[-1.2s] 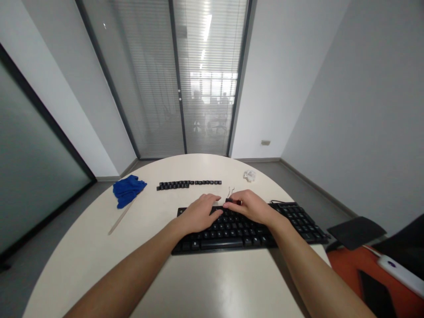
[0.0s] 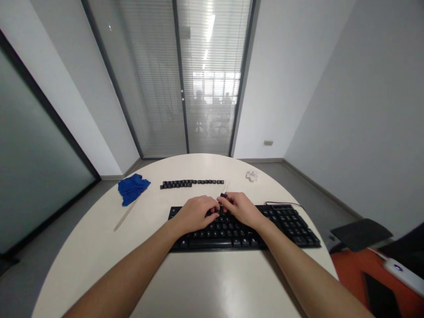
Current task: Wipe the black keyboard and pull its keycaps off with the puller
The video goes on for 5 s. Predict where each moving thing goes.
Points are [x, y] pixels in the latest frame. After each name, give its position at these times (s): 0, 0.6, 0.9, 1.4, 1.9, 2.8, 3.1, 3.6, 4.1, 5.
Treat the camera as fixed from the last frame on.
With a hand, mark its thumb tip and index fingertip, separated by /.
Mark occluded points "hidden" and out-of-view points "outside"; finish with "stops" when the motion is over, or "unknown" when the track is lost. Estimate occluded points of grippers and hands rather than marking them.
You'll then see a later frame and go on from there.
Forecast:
black keycap: hidden hidden hidden [218, 212] [218, 211] [206, 187] [201, 177] [196, 183] stops
left hand: [217, 215]/[218, 212] [219, 216]/[218, 213] [218, 217]/[215, 210] [217, 216]/[219, 212] [217, 218]/[220, 205] [207, 189]/[210, 184] [201, 180]/[203, 177] [196, 185]/[198, 184] [195, 185]/[197, 184] [212, 203]/[215, 198]

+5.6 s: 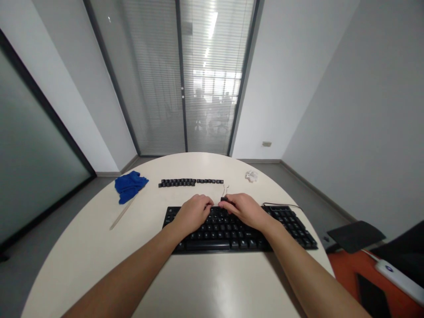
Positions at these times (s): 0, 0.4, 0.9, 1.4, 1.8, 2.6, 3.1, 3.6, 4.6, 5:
black keycap: hidden hidden hidden hidden hidden [220, 212] [215, 203] [211, 195] [199, 184] [199, 184]
left hand: [210, 206]/[213, 208] [215, 209]/[216, 210] [219, 216]/[220, 212] [219, 216]/[219, 212] [221, 216]/[222, 214] [219, 217]/[222, 210] [220, 216]/[223, 215] [209, 199]/[211, 194] [200, 186]/[199, 185] [199, 186]/[198, 185]

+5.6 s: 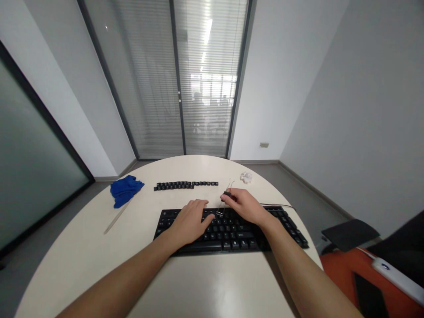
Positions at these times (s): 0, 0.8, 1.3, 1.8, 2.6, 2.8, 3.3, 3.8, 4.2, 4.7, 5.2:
black keyboard: [228, 230] [217, 230] stops
wire keycap puller: [227, 193] [213, 200] [214, 198] stops
left hand: [211, 212]/[208, 203] [198, 212]/[205, 209] [210, 218]/[211, 216] [210, 218]/[210, 215] [210, 219]/[211, 214] [209, 218]/[210, 215] [207, 217]/[208, 211] [208, 217]/[211, 211] [206, 216]/[211, 209] [205, 218]/[208, 208] [209, 218]/[214, 213]
right hand: [221, 196]/[228, 204] [207, 204]/[216, 211] [209, 202]/[214, 211] [209, 200]/[213, 209] [212, 197]/[218, 206] [211, 199]/[219, 208] [210, 200]/[218, 208] [210, 202]/[216, 210] [209, 202]/[216, 210] stops

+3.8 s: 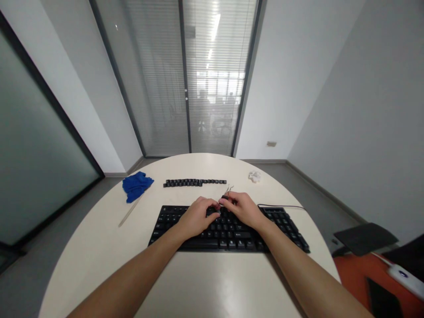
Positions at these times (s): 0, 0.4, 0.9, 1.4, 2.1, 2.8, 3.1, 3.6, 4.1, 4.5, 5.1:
black keyboard: [228, 228] [228, 228] [228, 229] [228, 229] [228, 229] [228, 229] [228, 229] [228, 229] [228, 229] [222, 229] [218, 230]
wire keycap puller: [225, 197] [225, 197] [226, 197] [227, 196] [229, 195] [230, 195] [229, 196] [230, 196] [235, 191] [228, 199] [224, 198]
black keycap: hidden hidden [217, 209] [217, 207] [216, 206] [206, 184] stops
left hand: [218, 215]/[220, 208] [215, 214]/[221, 207] [215, 215]/[218, 206] [218, 215]/[223, 211] [216, 208]/[218, 204] [207, 185]/[207, 183] [205, 186]/[206, 184] [205, 186]/[205, 184] [208, 189]/[208, 186] [209, 204]/[213, 205] [218, 216]/[218, 213]
right hand: [220, 200]/[225, 208] [220, 200]/[226, 208] [220, 200]/[227, 208] [221, 198]/[229, 207] [222, 196]/[230, 205] [224, 196]/[233, 206] [224, 197]/[233, 206] [225, 197]/[233, 206] [229, 194]/[235, 202] [223, 202]/[227, 207] [219, 201]/[225, 209]

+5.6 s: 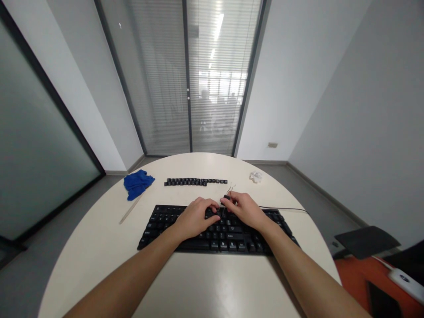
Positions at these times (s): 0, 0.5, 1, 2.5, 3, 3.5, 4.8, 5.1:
black keyboard: [218, 230] [218, 229] [219, 230] [220, 230] [220, 230] [220, 230] [214, 231] [209, 232]
black keycap: hidden hidden [214, 205] [212, 191] [210, 191] [212, 184] stops
left hand: [218, 217]/[219, 209] [217, 217]/[221, 206] [215, 216]/[219, 206] [213, 193]/[212, 192] [210, 194]/[211, 190] [213, 187]/[213, 184] [215, 205]/[217, 202] [211, 204]/[215, 204]

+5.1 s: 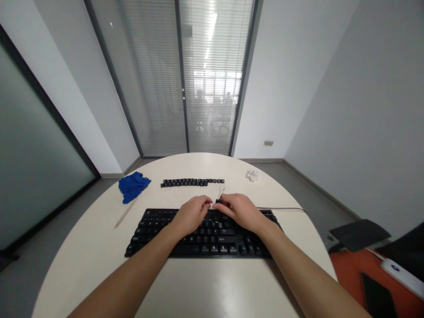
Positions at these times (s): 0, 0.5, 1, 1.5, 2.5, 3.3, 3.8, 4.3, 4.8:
wire keycap puller: [219, 201] [222, 198] [224, 197] [223, 196] [226, 194] stops
black keycap: hidden hidden hidden hidden [219, 213] [219, 210] [209, 196] [214, 182] [212, 183]
left hand: [208, 205]/[212, 204] [210, 215]/[215, 213] [217, 218]/[218, 215] [216, 220]/[216, 215] [220, 217]/[220, 214] [220, 213]/[222, 211] [210, 199]/[210, 196] [214, 186]/[215, 185] [212, 186]/[213, 184]
right hand: [214, 205]/[223, 210] [217, 202]/[225, 210] [218, 200]/[224, 209] [218, 200]/[226, 210] [220, 196]/[229, 207] stops

